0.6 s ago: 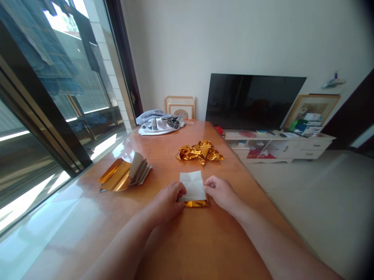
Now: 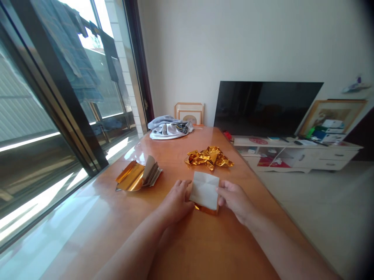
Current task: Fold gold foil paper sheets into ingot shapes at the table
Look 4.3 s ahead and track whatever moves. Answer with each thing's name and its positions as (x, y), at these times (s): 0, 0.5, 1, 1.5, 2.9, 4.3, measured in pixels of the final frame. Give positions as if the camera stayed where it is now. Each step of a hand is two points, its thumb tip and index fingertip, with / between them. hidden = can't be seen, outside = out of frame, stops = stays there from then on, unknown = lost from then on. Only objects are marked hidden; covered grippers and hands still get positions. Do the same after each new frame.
gold foil sheet with white backing: (205, 192) (206, 181) (207, 179) (186, 175) (197, 194) (196, 195)
left hand: (191, 203)/(193, 185) (195, 184)/(195, 184) (195, 186)/(193, 185) (183, 184)/(186, 182) (185, 203)/(187, 202) (188, 204)/(189, 198)
right hand: (215, 188)/(216, 191) (217, 185)/(220, 187) (216, 185)/(219, 187) (215, 186)/(214, 188) (209, 204)/(211, 204) (207, 202)/(209, 204)

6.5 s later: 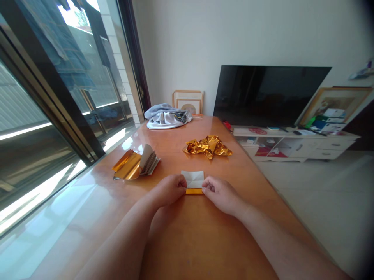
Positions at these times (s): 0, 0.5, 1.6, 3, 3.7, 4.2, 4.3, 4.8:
gold foil sheet with white backing: (193, 184) (194, 184) (193, 182) (206, 188) (209, 192) (209, 192) (208, 196) (206, 206)
left hand: (182, 191)/(185, 191) (183, 190)/(188, 191) (189, 195)/(193, 199) (196, 197)/(197, 196) (194, 197)/(197, 197) (195, 194)/(201, 193) (194, 195)/(201, 193) (194, 196)/(198, 200)

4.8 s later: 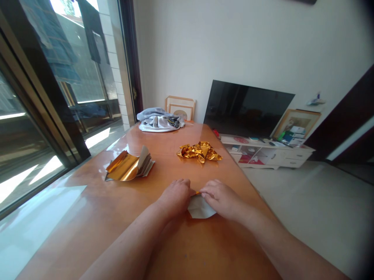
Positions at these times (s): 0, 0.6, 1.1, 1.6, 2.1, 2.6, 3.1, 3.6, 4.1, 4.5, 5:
gold foil sheet with white backing: (201, 205) (202, 205) (201, 204) (196, 199) (198, 201) (199, 201) (197, 198) stops
left hand: (190, 197)/(193, 201) (185, 201)/(193, 205) (183, 206)/(189, 204) (192, 191)/(189, 201) (188, 194)/(190, 199) (184, 198)/(190, 197) (186, 192)/(188, 194) (185, 195)/(189, 199) (188, 191)/(187, 202) (189, 196)/(185, 201) (186, 192)/(186, 200)
right hand: (205, 195)/(201, 199) (212, 224)/(203, 202) (214, 214)/(208, 207) (205, 200)/(207, 201) (210, 206)/(208, 206) (212, 207)/(209, 204) (207, 205)/(201, 192) (206, 205)/(204, 199) (207, 201)/(203, 201) stops

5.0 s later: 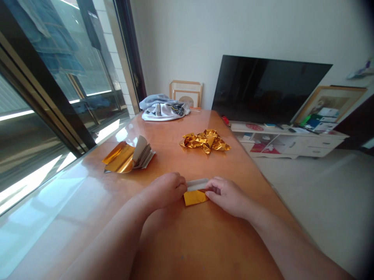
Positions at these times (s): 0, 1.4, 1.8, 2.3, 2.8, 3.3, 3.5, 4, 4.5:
left hand: (185, 186)/(185, 194) (185, 190)/(183, 197) (186, 188)/(182, 195) (184, 194)/(184, 194) (182, 193)/(183, 194) (182, 193)/(184, 190) (181, 192)/(184, 190) (178, 190)/(184, 188) (179, 187)/(183, 187)
right hand: (210, 195)/(207, 196) (209, 194)/(205, 195) (207, 191)/(206, 193) (207, 193)/(205, 193) (206, 193)/(202, 194) (206, 206)/(200, 197) (206, 208)/(200, 195) (205, 209)/(199, 194) (199, 212)/(195, 194)

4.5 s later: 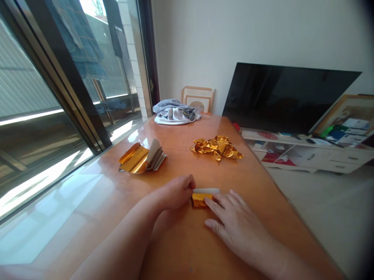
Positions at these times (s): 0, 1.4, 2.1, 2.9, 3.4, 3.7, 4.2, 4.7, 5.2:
left hand: (189, 192)/(193, 192) (192, 202)/(200, 208) (203, 199)/(198, 207) (195, 200)/(200, 201) (192, 194)/(197, 201) (193, 194)/(197, 200) (199, 202)/(202, 201) (200, 205)/(205, 210) (195, 203)/(205, 208)
right hand: (209, 221)/(205, 201) (210, 225)/(204, 201) (212, 234)/(206, 202) (211, 237)/(207, 204) (212, 238)/(207, 205) (211, 237)/(207, 204) (211, 237)/(206, 204) (211, 237)/(206, 202) (221, 239)/(215, 204)

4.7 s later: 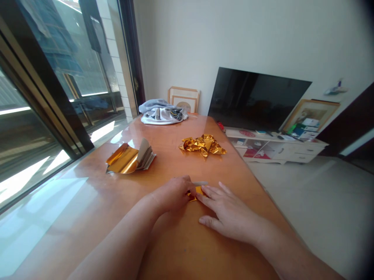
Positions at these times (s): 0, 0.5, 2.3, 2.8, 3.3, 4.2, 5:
left hand: (191, 197)/(195, 201) (186, 196)/(195, 199) (181, 198)/(186, 196) (179, 196)/(186, 198) (186, 200)/(184, 194) (185, 200)/(183, 194) (181, 197)/(185, 196)
right hand: (201, 222)/(196, 193) (209, 223)/(204, 194) (195, 200)/(200, 194) (188, 201)/(193, 196) (193, 202)/(200, 198) (211, 206)/(212, 202) (190, 214)/(184, 209)

